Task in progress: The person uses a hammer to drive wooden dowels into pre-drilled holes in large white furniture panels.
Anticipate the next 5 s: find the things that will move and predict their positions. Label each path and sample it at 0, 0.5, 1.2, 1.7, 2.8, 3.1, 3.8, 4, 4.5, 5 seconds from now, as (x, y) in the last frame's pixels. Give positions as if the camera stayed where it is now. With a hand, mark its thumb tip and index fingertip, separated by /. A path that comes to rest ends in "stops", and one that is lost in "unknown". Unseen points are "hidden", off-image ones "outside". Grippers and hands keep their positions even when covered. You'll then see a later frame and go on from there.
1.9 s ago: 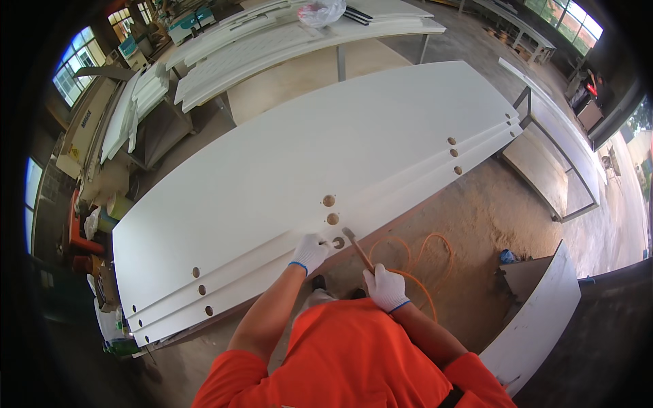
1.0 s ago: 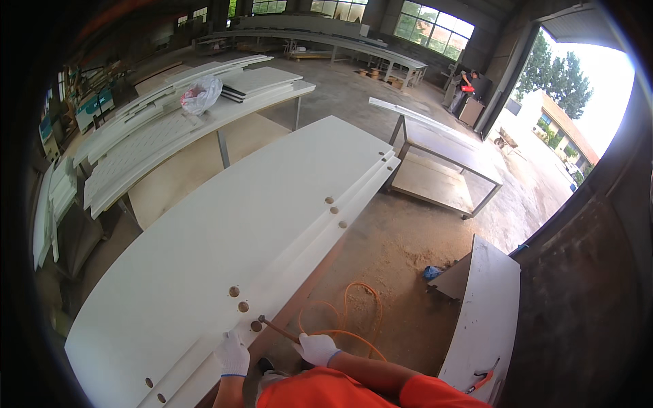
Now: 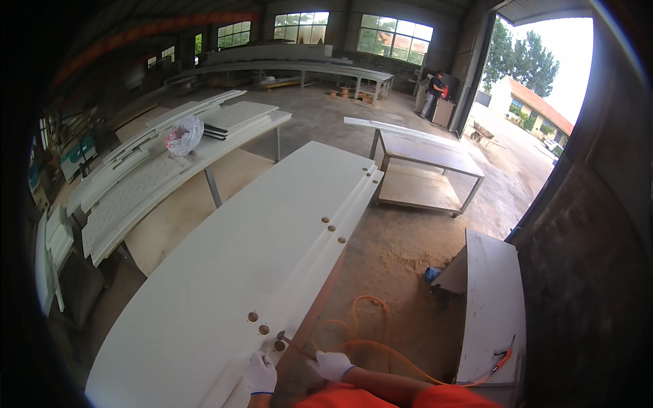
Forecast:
wooden-handled hammer: (297, 347) (307, 338) (294, 356) (295, 356) (294, 356) (293, 357) (298, 337) (288, 329) (284, 327) (283, 328)
left hand: (265, 358)/(262, 357) (271, 354)/(266, 354) (270, 355)/(266, 355) (271, 355)/(268, 357) (268, 353)/(264, 354) (267, 356)/(265, 355) (264, 325)/(262, 325) (263, 326)/(261, 328) (264, 325)/(262, 326) (260, 329)/(257, 328)
right hand: (309, 362)/(321, 362) (314, 360)/(325, 360) (307, 370)/(320, 369) (308, 371)/(321, 371) (309, 371)/(322, 369) (307, 370)/(321, 368) (310, 355)/(322, 357) (300, 346)/(313, 347) (296, 343)/(308, 341) (295, 343)/(308, 341)

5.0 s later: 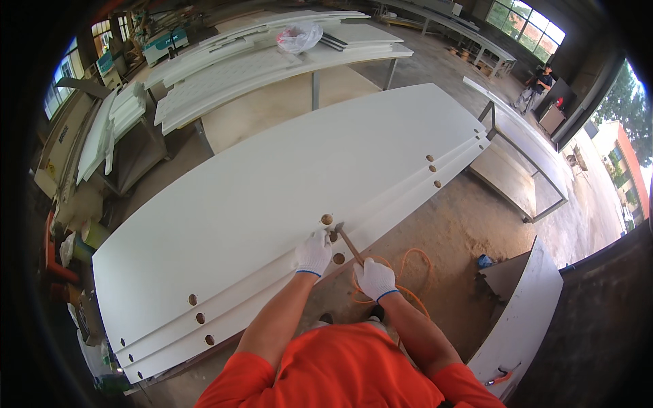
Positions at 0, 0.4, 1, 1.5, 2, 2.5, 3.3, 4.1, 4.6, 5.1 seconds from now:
wooden-handled hammer: (350, 245) (352, 242) (342, 249) (340, 246) (336, 249) (341, 252) (378, 237) (347, 230) stops
left hand: (327, 236)/(324, 234) (320, 243)/(316, 243) (320, 244)/(316, 243) (318, 243)/(315, 241) (314, 244)/(310, 243) (315, 251)/(310, 249) (332, 250)/(330, 245) (325, 220)/(325, 220) (327, 221)/(326, 219) (311, 225)/(310, 217)
right hand: (355, 264)/(367, 268) (355, 264)/(366, 269) (347, 270)/(358, 277) (344, 270)/(354, 275) (340, 272)/(352, 275) (345, 273)/(357, 277) (384, 259)/(390, 265) (359, 249)/(365, 253) stops

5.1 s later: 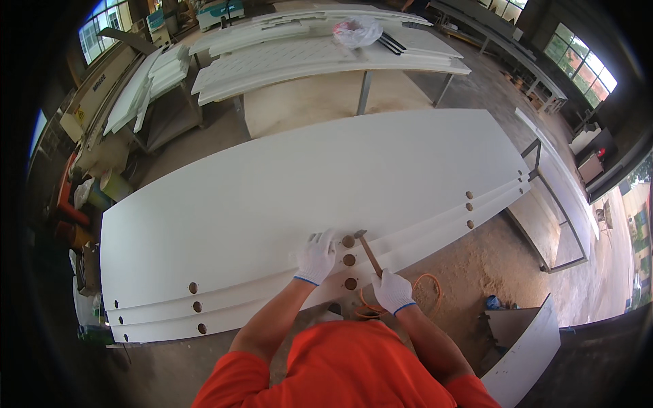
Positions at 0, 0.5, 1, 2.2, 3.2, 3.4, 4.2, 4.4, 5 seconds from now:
wooden-handled hammer: (369, 254) (359, 256) (362, 252) (414, 300) (447, 357) (451, 364) (461, 305) (481, 267) (477, 179)
left hand: (332, 243)/(333, 234) (331, 246)/(335, 235) (333, 246)/(335, 234) (321, 247)/(324, 240) (410, 259)/(411, 253) (406, 266)/(406, 261) (420, 261)/(421, 257) (435, 240)/(432, 237) (452, 208)/(449, 200)
right hand: (374, 275)/(385, 279) (361, 282)/(372, 286) (362, 278)/(372, 283) (410, 320)/(413, 326) (442, 384)/(443, 386) (448, 378)/(450, 382) (459, 318)/(460, 324) (476, 279)/(474, 288) (480, 193)/(478, 200)

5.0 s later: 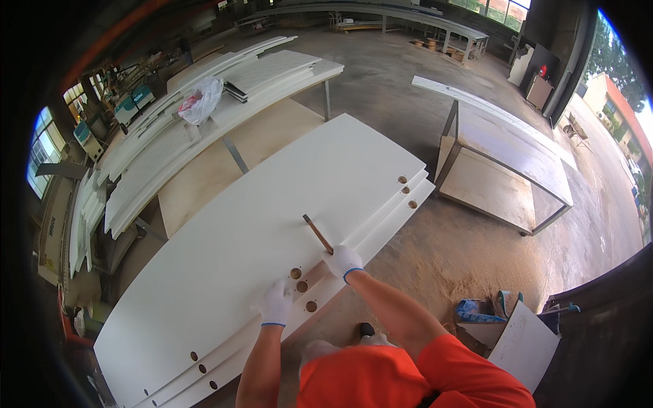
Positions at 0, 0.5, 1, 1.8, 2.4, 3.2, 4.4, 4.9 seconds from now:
wooden-handled hammer: (318, 235) (314, 232) (315, 274) (351, 281) (338, 300) (338, 301) (329, 306) (329, 306)
left hand: (288, 290)/(284, 281) (286, 288)/(280, 282) (321, 302)/(313, 290) (311, 309)/(310, 308) (310, 310)/(309, 311) (312, 311)/(310, 313) (301, 319)/(300, 319) (302, 318)/(300, 319)
right hand: (324, 253)/(333, 257) (319, 249)/(327, 253) (324, 298)/(331, 300) (359, 303)/(366, 304) (356, 314)/(367, 311) (354, 316)/(365, 312) (345, 318)/(359, 313) (344, 320)/(357, 316)

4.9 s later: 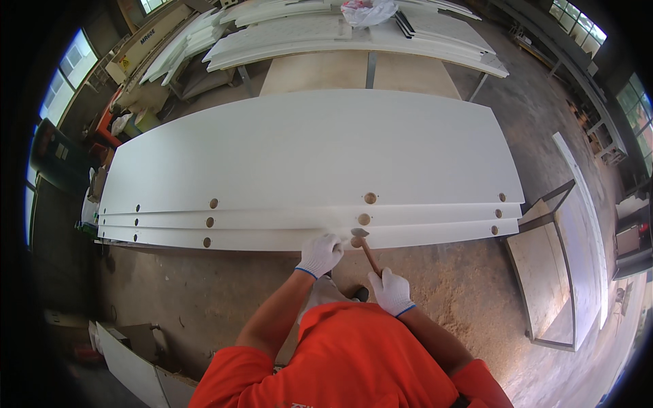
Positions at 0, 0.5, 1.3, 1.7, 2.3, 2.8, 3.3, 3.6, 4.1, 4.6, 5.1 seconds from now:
wooden-handled hammer: (368, 253) (368, 257) (392, 240) (385, 233) (386, 229) (386, 228) (375, 233) (374, 231) (375, 232) (371, 237) (397, 228)
left hand: (338, 245)/(336, 244) (336, 245)/(334, 243) (364, 218)/(362, 218) (364, 219)/(363, 219) (363, 219)/(363, 220) (350, 220)/(349, 218) (347, 222)/(348, 219) (348, 222)/(348, 220) (344, 218)/(344, 216) (340, 211)/(340, 207) (373, 197)/(370, 197)
right hand: (370, 275)/(382, 280) (369, 274)/(380, 277) (393, 264)/(400, 272) (388, 254)/(395, 264) (387, 253)/(396, 260) (387, 252)/(397, 259) (378, 254)/(388, 262) (374, 252)/(384, 259) (373, 253)/(384, 259) (371, 256)/(383, 260) (393, 250)/(397, 260)

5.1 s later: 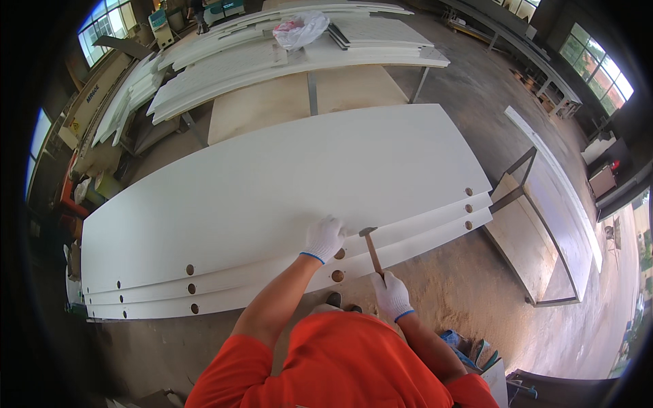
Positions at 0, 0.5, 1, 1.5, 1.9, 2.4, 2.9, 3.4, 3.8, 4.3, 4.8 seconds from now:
wooden-handled hammer: (372, 252) (361, 241) (363, 242) (361, 242) (361, 246) (351, 246) (353, 246) (346, 249) (384, 228) (486, 250) (478, 242)
left hand: (342, 227)/(339, 228) (342, 230)/(340, 231) (342, 230)/(339, 231) (341, 231)/(340, 231) (331, 230)/(330, 230) (325, 233)/(326, 233) (324, 231)/(324, 231) (319, 224)/(317, 223) (369, 250)/(371, 236) (456, 232)/(453, 232) (459, 228)/(456, 228)
right hand: (375, 274)/(380, 281) (365, 263)/(373, 269) (366, 264)/(374, 271) (363, 264)/(373, 269) (363, 262)/(374, 269) (353, 269)/(363, 276) (352, 269)/(363, 274) (351, 268)/(364, 272) (383, 254)/(385, 258) (479, 265)/(475, 275) (481, 257)/(479, 266)

